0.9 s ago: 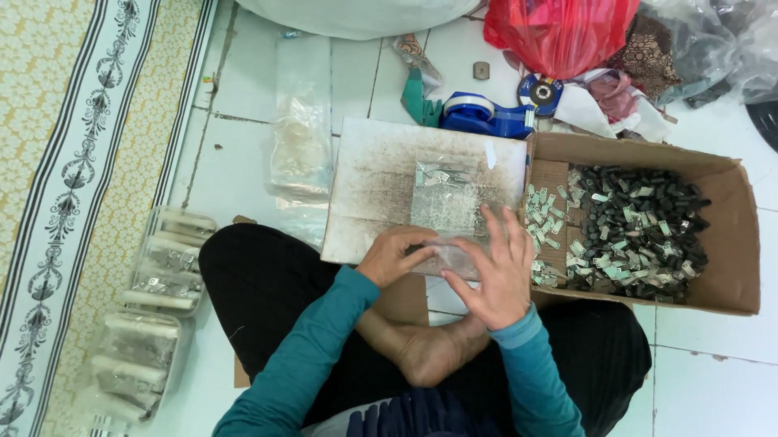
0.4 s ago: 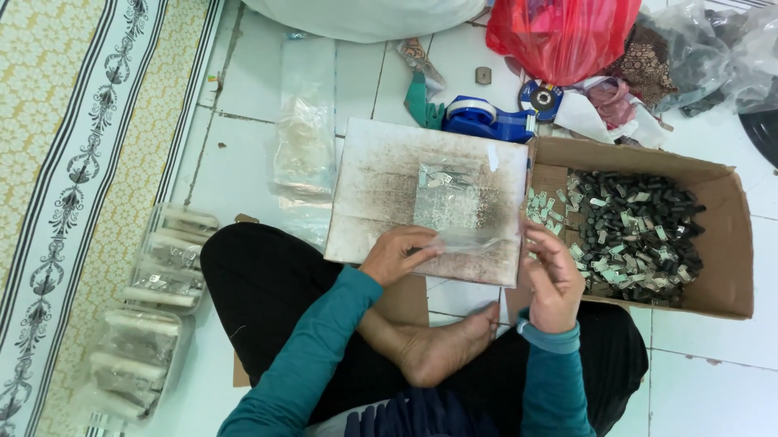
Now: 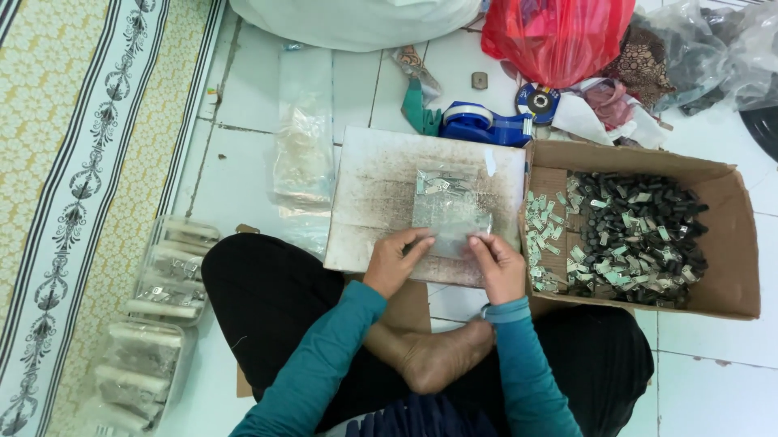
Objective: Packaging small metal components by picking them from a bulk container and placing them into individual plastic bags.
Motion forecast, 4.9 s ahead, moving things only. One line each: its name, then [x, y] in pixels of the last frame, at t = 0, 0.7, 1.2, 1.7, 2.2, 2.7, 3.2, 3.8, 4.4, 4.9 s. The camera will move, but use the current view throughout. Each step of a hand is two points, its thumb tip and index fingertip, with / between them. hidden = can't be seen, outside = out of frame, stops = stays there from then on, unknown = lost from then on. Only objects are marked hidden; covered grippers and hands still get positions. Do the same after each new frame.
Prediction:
left hand: [431, 240]/[435, 232] [444, 255]/[453, 224] [438, 241]/[445, 228] [435, 234]/[437, 230] [428, 223]/[432, 223] [443, 245]/[444, 231] [440, 238]/[437, 234] [427, 225]/[429, 224] [430, 220]/[429, 221] [426, 216]/[446, 214]
right hand: [469, 238]/[468, 234] [458, 216]/[458, 205] [450, 240]/[457, 214] [467, 239]/[468, 230] [467, 226]/[467, 222] [469, 225]/[467, 220] [466, 239]/[465, 233] [468, 234]/[468, 224] [471, 221]/[470, 216] [470, 217]/[472, 213]

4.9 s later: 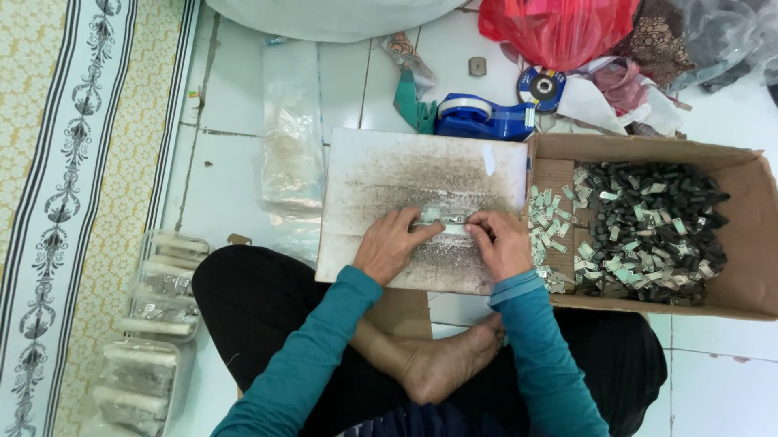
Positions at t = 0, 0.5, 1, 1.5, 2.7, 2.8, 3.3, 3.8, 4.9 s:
strip of clear tape: hidden hidden hidden [515, 103] [533, 105] [544, 102] [536, 110] [440, 209] hidden
left hand: [419, 227]/[440, 224] [423, 228]/[442, 225] [416, 233]/[443, 221] [417, 229]/[443, 219] [417, 227]/[443, 218] [419, 227]/[443, 218] [426, 223]/[438, 220] [422, 230]/[421, 230] [417, 231]/[421, 223]
right hand: [467, 225]/[470, 220] [531, 127]/[534, 121] [519, 115]/[520, 115] [527, 107]/[529, 93] [541, 111]/[552, 94] [550, 106]/[561, 86] [519, 131]/[527, 99] [449, 227]/[437, 203] [444, 241]/[449, 222]

